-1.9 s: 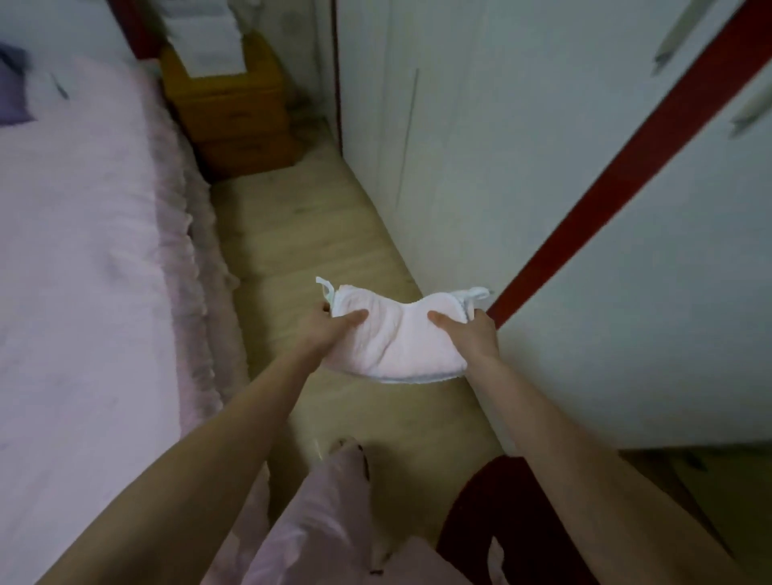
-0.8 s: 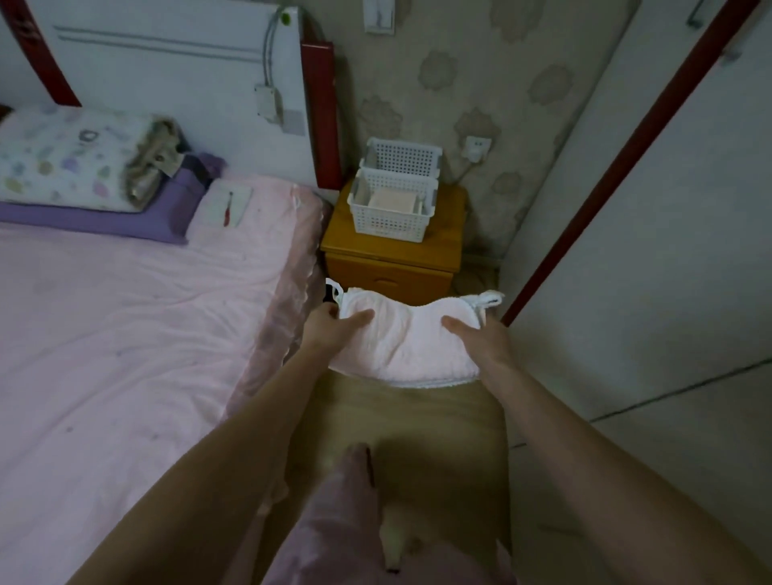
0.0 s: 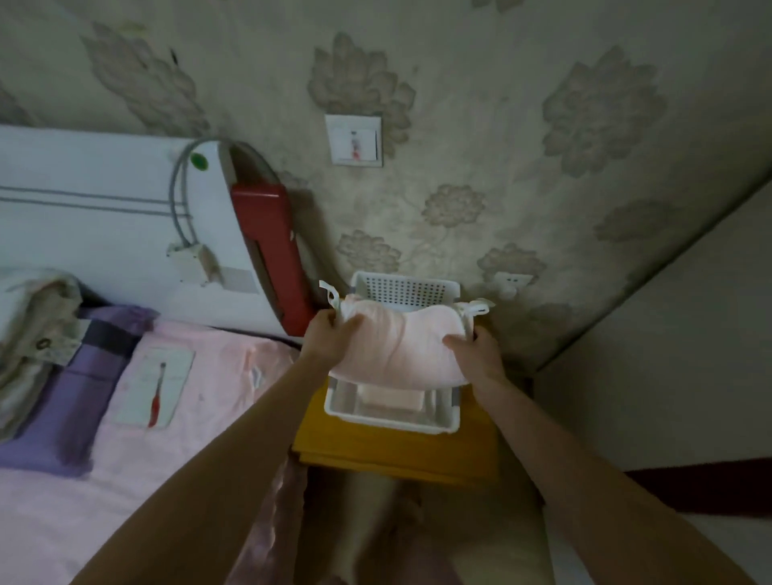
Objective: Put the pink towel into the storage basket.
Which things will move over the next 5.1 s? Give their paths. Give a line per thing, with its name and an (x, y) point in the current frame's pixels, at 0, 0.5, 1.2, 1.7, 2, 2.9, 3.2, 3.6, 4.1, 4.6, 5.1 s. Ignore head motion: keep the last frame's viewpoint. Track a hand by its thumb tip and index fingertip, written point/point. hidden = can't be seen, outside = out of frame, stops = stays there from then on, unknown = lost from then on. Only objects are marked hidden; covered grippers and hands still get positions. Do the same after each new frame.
pink towel: (402, 346) (405, 298) (401, 309) (400, 318) (402, 317) (406, 314) (385, 312) (395, 318) (400, 315) (400, 320) (396, 299)
left hand: (356, 313)/(343, 321) (383, 279)/(367, 277) (378, 297)/(370, 282) (389, 317)/(374, 298) (390, 320)/(376, 297) (353, 293)/(355, 302) (359, 288)/(345, 282) (366, 290)/(350, 277) (369, 292)/(351, 279) (369, 292)/(353, 277) (346, 307)/(338, 308)
right hand: (444, 334)/(460, 326) (423, 290)/(444, 283) (423, 306)/(442, 286) (407, 328)/(427, 301) (414, 332)/(428, 302) (359, 311)/(365, 295) (390, 310)/(401, 291) (407, 324)/(415, 300) (432, 316)/(431, 298) (436, 335)/(430, 305) (411, 300)/(416, 298)

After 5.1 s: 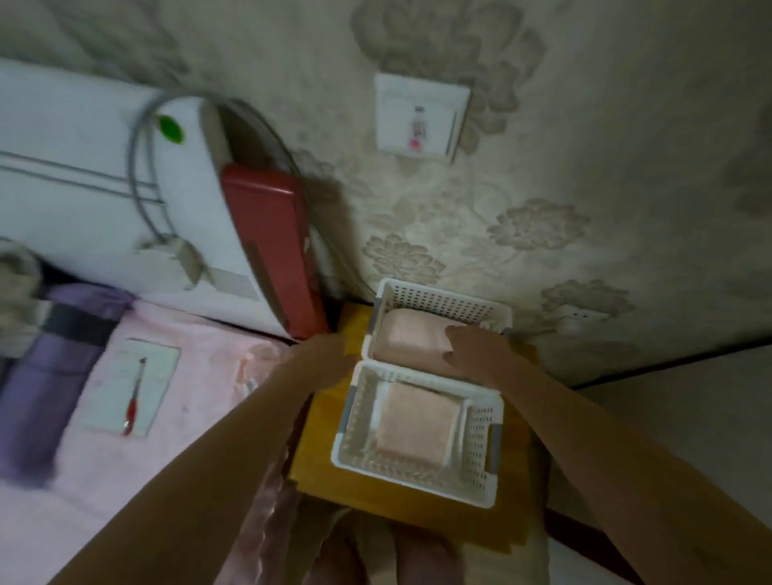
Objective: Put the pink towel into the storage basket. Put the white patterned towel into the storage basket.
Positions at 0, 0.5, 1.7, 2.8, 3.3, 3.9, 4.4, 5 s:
left hand: (355, 353)/(341, 347) outside unknown
right hand: (444, 346)/(449, 337) outside/(93, 530) unknown

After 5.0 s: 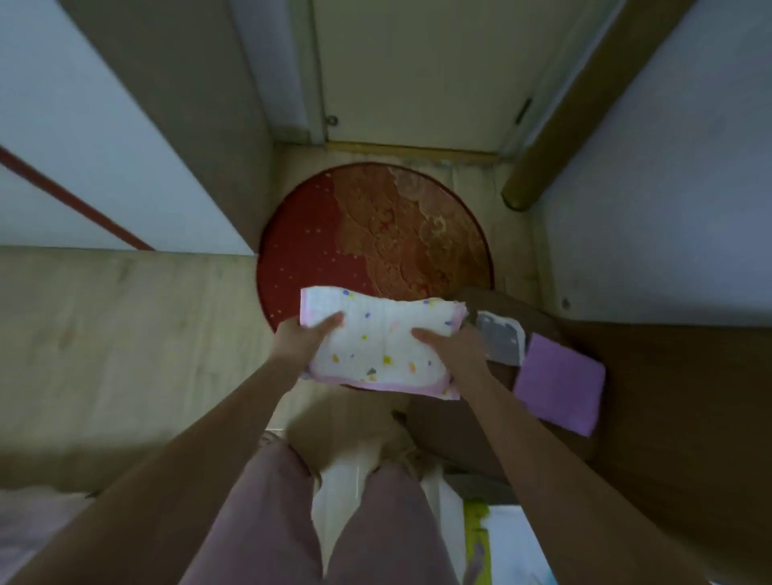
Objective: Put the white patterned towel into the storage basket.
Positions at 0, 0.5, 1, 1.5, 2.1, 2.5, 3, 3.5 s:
white patterned towel: (381, 341) (53, 284) outside outside outside outside outside outside
left hand: (344, 312)/(325, 325) outside outside outside outside outside outside outside
right hand: (412, 329)/(428, 323) outside/(11, 240) outside outside outside outside outside outside

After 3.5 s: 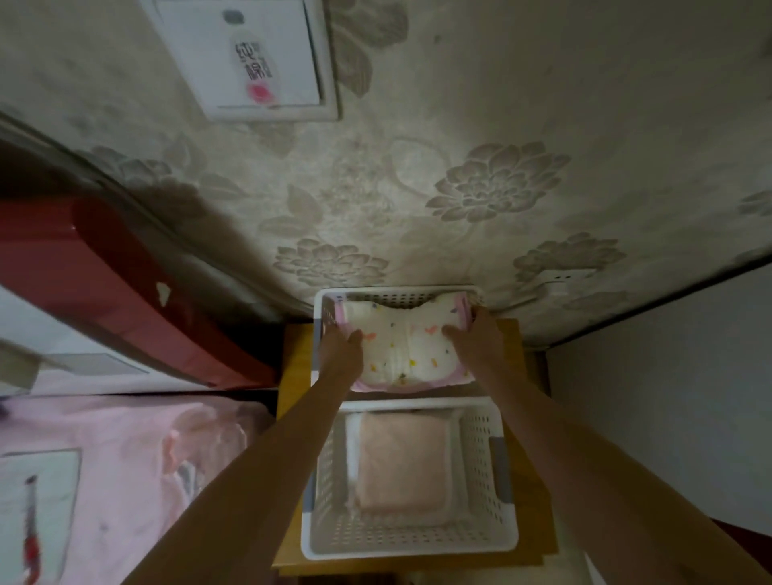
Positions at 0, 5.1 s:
white patterned towel: (404, 345) (386, 348)
left hand: (356, 333)/(333, 321) (320, 335)/(322, 325)
right hand: (443, 327)/(464, 315) (333, 375)/(335, 318)

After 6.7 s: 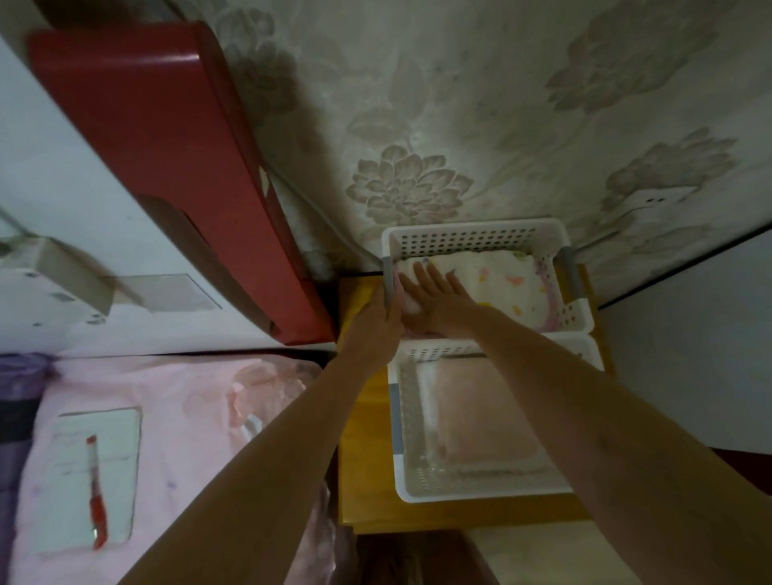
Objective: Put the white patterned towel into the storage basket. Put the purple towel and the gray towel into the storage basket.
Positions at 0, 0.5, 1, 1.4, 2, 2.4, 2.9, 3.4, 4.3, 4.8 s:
left hand: (383, 305)/(386, 300) (404, 296)/(394, 284) outside unknown
right hand: (399, 318)/(403, 270) (407, 323)/(420, 278) outside unknown

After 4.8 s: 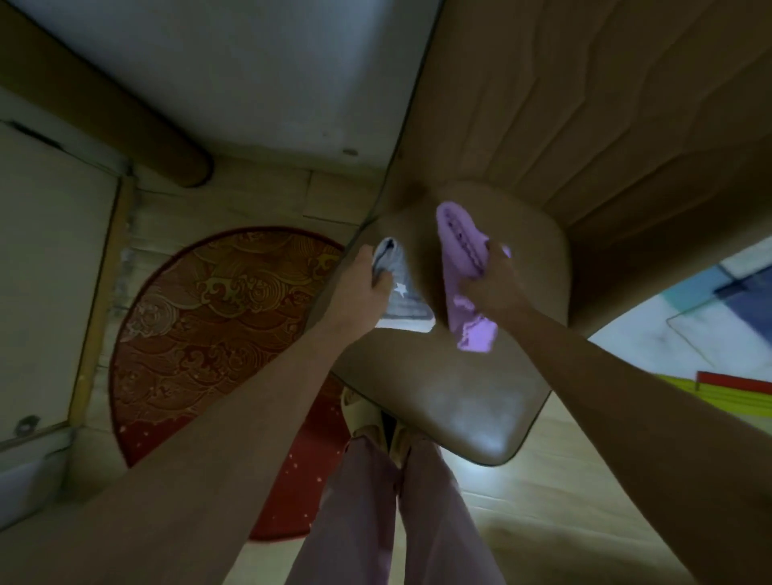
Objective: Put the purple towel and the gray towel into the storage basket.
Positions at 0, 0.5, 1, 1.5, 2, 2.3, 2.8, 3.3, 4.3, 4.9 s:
purple towel: (468, 277) (612, 381) outside hidden hidden hidden hidden hidden outside outside
gray star towel: (401, 289) (536, 327) outside hidden hidden hidden hidden hidden outside outside
left hand: (387, 269)/(384, 258) (586, 220)/(566, 263) outside unknown
right hand: (465, 284)/(473, 260) (640, 291)/(631, 262) outside unknown

